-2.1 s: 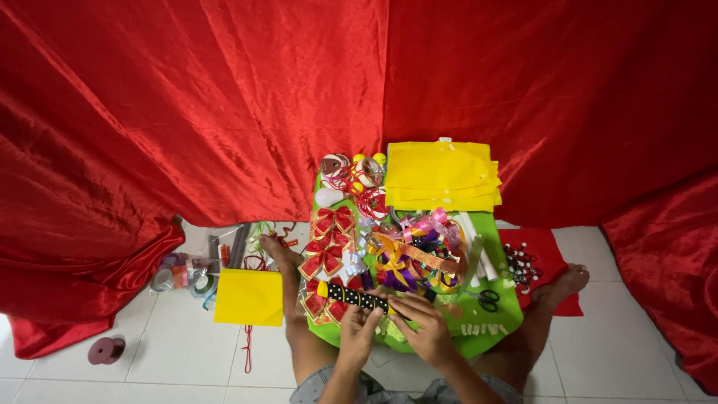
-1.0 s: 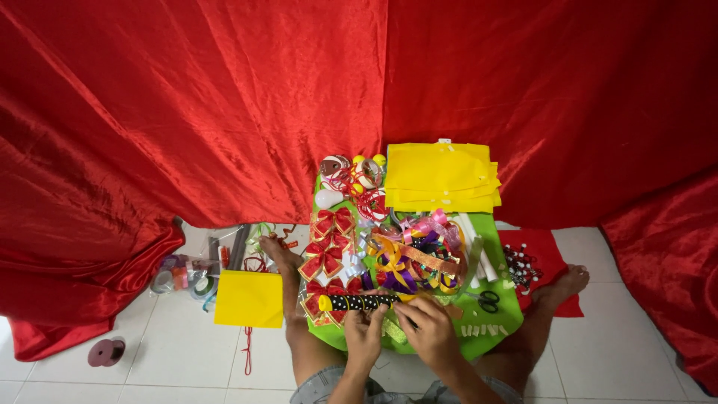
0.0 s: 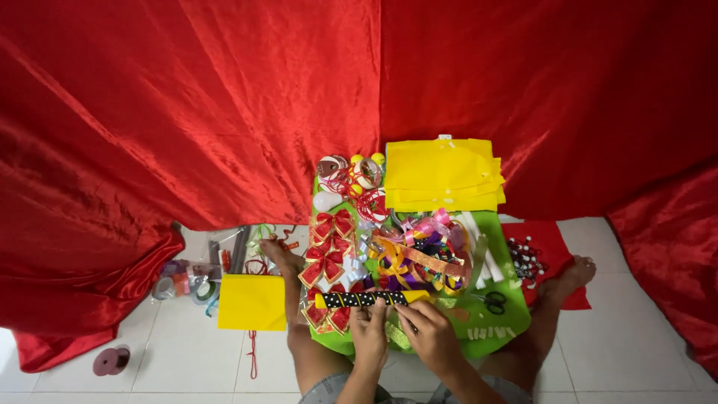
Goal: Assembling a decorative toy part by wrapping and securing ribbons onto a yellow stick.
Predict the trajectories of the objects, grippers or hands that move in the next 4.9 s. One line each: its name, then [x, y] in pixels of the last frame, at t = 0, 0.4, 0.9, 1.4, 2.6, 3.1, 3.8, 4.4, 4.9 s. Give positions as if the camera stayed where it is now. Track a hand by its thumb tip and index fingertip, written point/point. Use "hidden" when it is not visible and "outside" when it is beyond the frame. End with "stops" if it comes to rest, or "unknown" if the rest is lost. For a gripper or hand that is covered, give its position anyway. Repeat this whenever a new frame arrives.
yellow stick: [371, 299] [371, 293] [370, 291] [371, 296] [378, 308] [380, 325] [371, 324] [367, 319] [361, 314]
black polka-dot ribbon: [366, 299] [364, 295] [364, 292] [364, 298] [369, 307] [373, 322] [371, 323] [368, 320] [363, 314]
left hand: [381, 303]/[378, 294] [377, 298]/[374, 293] [373, 295]/[370, 305] [375, 295]/[376, 308] [384, 310]/[381, 298] [384, 329]/[384, 313] [375, 328]/[372, 315] [370, 322]/[369, 308] [367, 317]/[368, 306]
right hand: [402, 318]/[398, 304] [401, 313]/[394, 298] [400, 309]/[393, 294] [403, 317]/[396, 303] [412, 324]/[413, 314] [425, 305]/[422, 297] [427, 291]/[436, 293] [430, 298]/[444, 303] [427, 314]/[444, 317]

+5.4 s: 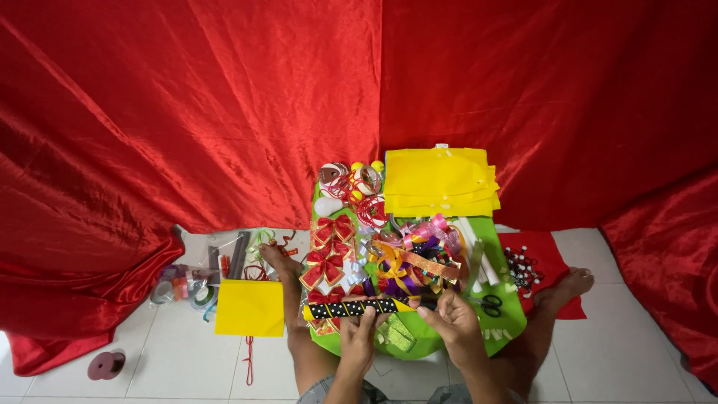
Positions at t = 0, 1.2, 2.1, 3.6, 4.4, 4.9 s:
yellow stick: [360, 307] [360, 290] [361, 289] [362, 314] [368, 318] [369, 319]
black polka-dot ribbon: [363, 307] [377, 289] [377, 288] [365, 314] [374, 318] [375, 317]
left hand: [372, 309]/[365, 299] [356, 296]/[353, 313] [357, 294]/[354, 314] [371, 319]/[364, 303] [379, 323]/[373, 308] [378, 322]/[373, 308]
right hand: [426, 314]/[445, 317] [445, 341]/[456, 323] [448, 332]/[437, 302] [419, 310]/[406, 297] [416, 287]/[409, 281] [417, 276]/[411, 270]

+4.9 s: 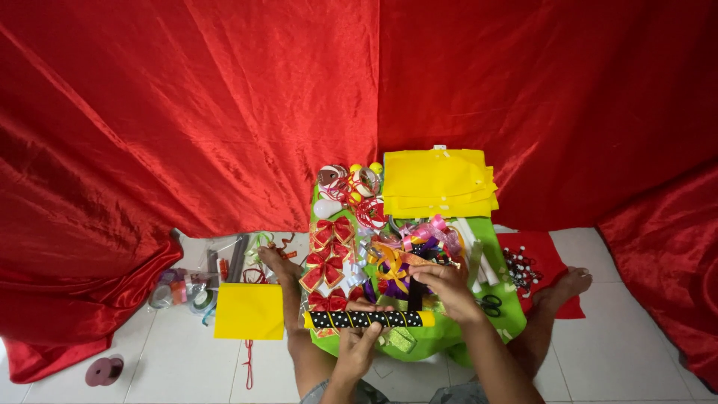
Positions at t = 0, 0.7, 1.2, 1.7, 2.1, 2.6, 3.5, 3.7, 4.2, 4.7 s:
yellow stick: [369, 320] [366, 319] [366, 311] [360, 300] [359, 296] [356, 297] [358, 308] [357, 310] [359, 313] [363, 322]
black polka-dot ribbon: [376, 319] [374, 319] [373, 312] [367, 300] [369, 295] [370, 296] [369, 306] [366, 308] [363, 312] [367, 321]
left hand: [379, 323]/[373, 310] [374, 324]/[368, 311] [372, 315]/[367, 302] [358, 306]/[354, 321] [354, 301]/[352, 320] [355, 301]/[359, 303] [367, 310]/[359, 295] [366, 314]/[357, 299] [368, 317]/[360, 303] [370, 328]/[364, 310]
right hand: [417, 277]/[411, 271] [419, 273]/[412, 267] [420, 273]/[415, 268] [417, 296]/[415, 295] [413, 321]/[410, 318] [412, 341]/[424, 313] [409, 322]/[406, 326] [409, 325]/[405, 325] [433, 307]/[421, 301] [410, 303]/[406, 296]

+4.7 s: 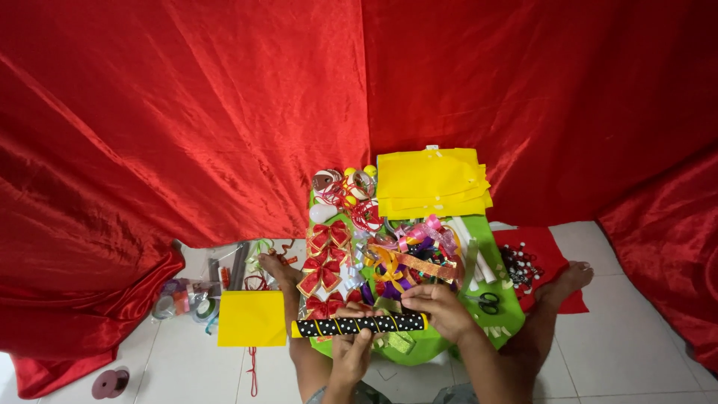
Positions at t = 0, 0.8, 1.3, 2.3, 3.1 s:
yellow stick: [360, 325] [362, 324] [360, 316] [360, 307] [355, 311]
black polka-dot ribbon: [365, 324] [369, 323] [367, 316] [360, 307] [358, 312]
left hand: [367, 331]/[360, 314] [369, 331]/[373, 322] [368, 321]/[368, 309] [357, 310]/[355, 321] [353, 304]/[354, 313]
right hand: [407, 305]/[403, 298] [411, 295]/[408, 286] [412, 299]/[414, 280] [406, 321]/[412, 294] [399, 329]/[401, 308]

